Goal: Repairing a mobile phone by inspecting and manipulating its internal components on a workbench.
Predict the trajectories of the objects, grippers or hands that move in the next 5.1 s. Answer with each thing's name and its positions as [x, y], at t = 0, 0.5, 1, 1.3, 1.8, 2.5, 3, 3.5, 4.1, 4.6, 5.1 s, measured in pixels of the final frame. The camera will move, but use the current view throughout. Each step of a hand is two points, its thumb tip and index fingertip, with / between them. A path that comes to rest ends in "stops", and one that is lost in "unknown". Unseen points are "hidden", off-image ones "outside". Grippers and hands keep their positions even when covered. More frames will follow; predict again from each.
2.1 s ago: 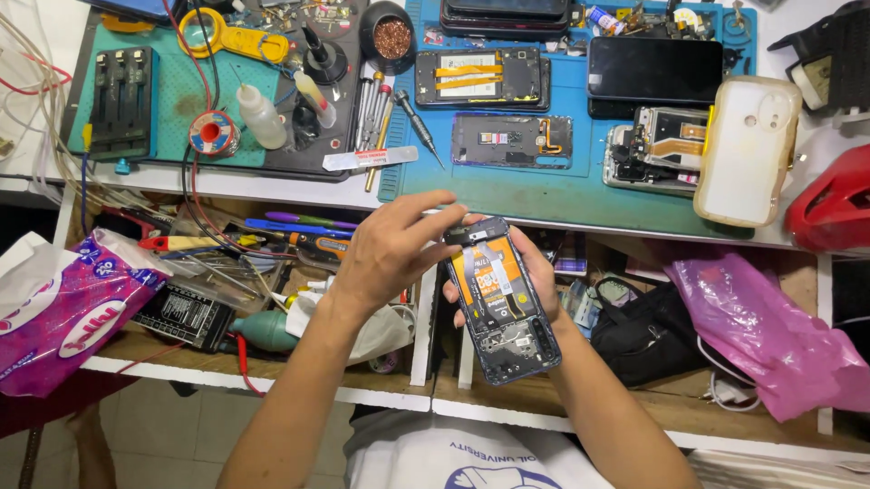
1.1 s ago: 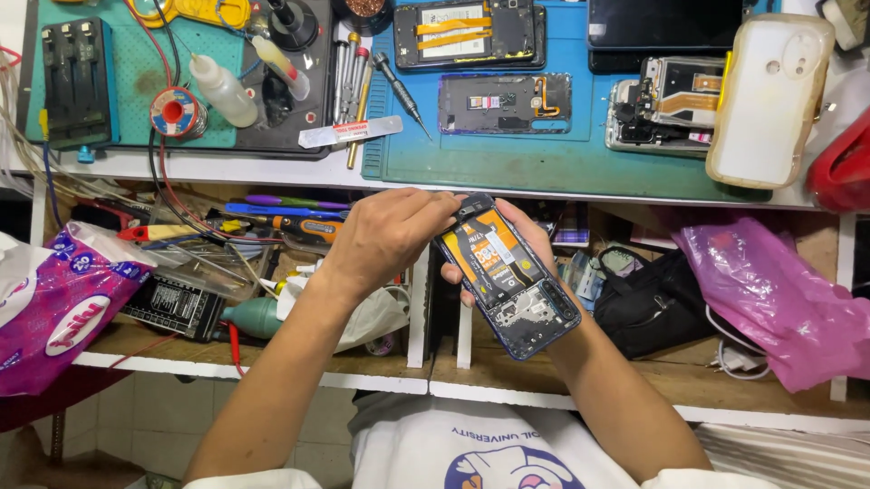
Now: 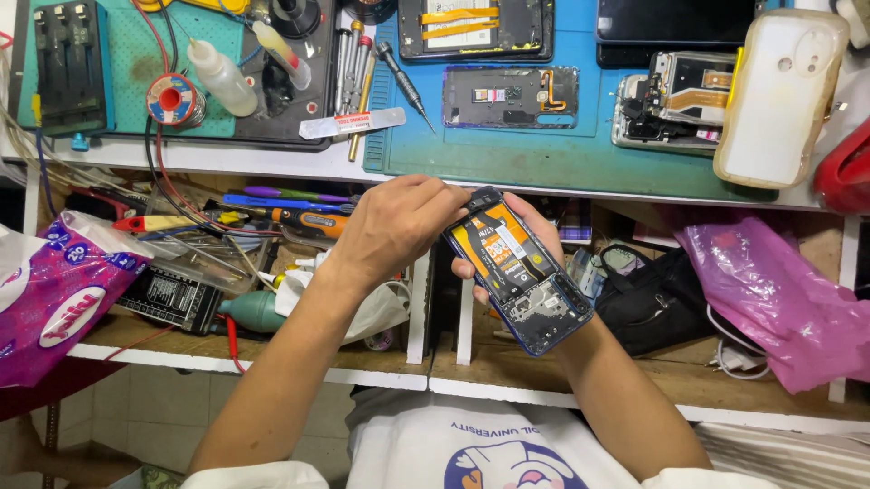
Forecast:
opened phone with orange battery: [518, 272] [516, 283] [510, 290] [512, 294] [514, 299] [517, 291] [529, 270] [531, 273] [507, 284] stops
left hand: [464, 202]/[460, 201] [473, 219]/[472, 203] [466, 253]/[484, 221] [458, 241]/[483, 223] [464, 242]/[484, 228] [466, 229]/[475, 219] [477, 213]/[509, 167] [475, 219]/[510, 175] [468, 217]/[485, 208] stops
right hand: [507, 196]/[448, 212] [512, 201]/[452, 208] [501, 221]/[448, 240] [496, 222]/[451, 246] [492, 224]/[448, 251] [499, 222]/[449, 246] [504, 206]/[463, 216] [502, 203]/[459, 210] [495, 205]/[447, 230] stops

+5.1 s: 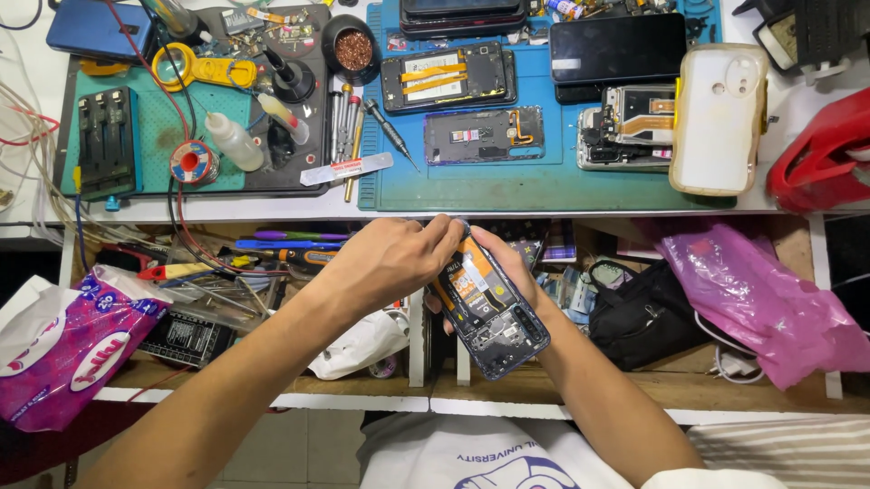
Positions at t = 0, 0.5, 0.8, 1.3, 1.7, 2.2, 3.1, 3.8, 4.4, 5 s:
opened phone with orange battery: [488, 302] [486, 302] [484, 302] [481, 301] [472, 303] [473, 306] [474, 306] [475, 310] [478, 315] [471, 324]
small black speaker module: hidden hidden hidden hidden [456, 235] [458, 237] [458, 240] [456, 246] [452, 253] [433, 266]
left hand: [440, 244]/[453, 227] [435, 242]/[451, 228] [433, 240]/[449, 229] [426, 240]/[443, 231] [431, 243]/[444, 230] [436, 246]/[446, 237] [439, 246]/[450, 239] [430, 251]/[450, 247] [438, 256]/[452, 257] [427, 255]/[437, 251]
right hand: [470, 232]/[427, 258] [468, 233]/[423, 257] [464, 234]/[420, 256] [468, 240]/[424, 255] [473, 238]/[426, 246] [482, 246]/[430, 239] [476, 252]/[431, 229] [473, 259]/[430, 241] [474, 264]/[424, 250] [469, 262]/[415, 251]

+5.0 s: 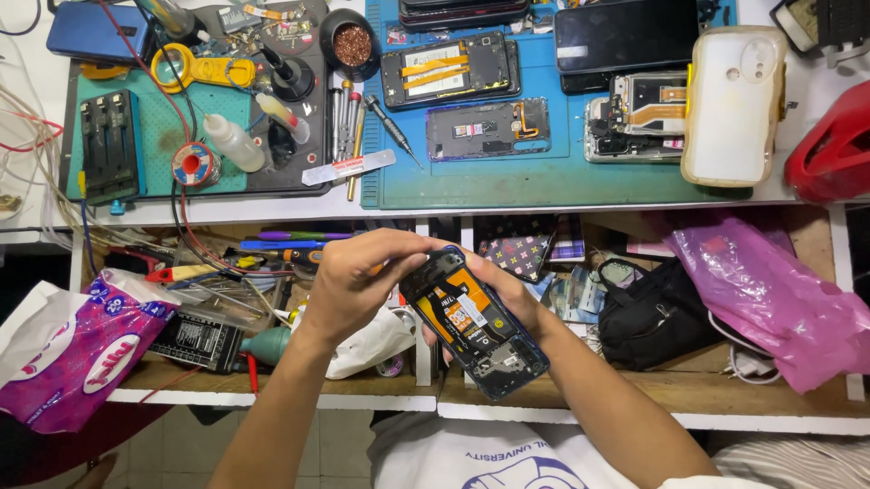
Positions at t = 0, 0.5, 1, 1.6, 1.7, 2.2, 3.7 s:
opened phone with orange battery: [473, 322] [478, 326] [482, 325] [501, 304] [501, 304] [499, 310] [500, 321]
small black speaker module: [432, 265] [418, 233] [417, 227] [406, 217] [404, 217] [416, 228] [417, 190]
left hand: [426, 253]/[435, 249] [410, 235]/[419, 229] [405, 222]/[414, 218] [402, 230]/[408, 225] [403, 230]/[397, 216] [399, 241]/[410, 222] [426, 248]/[441, 273]
right hand: [470, 260]/[415, 248] [462, 261]/[404, 252] [468, 258]/[405, 255] [496, 236]/[437, 211] [496, 235]/[437, 210] [489, 249]/[434, 218] [497, 228]/[425, 239]

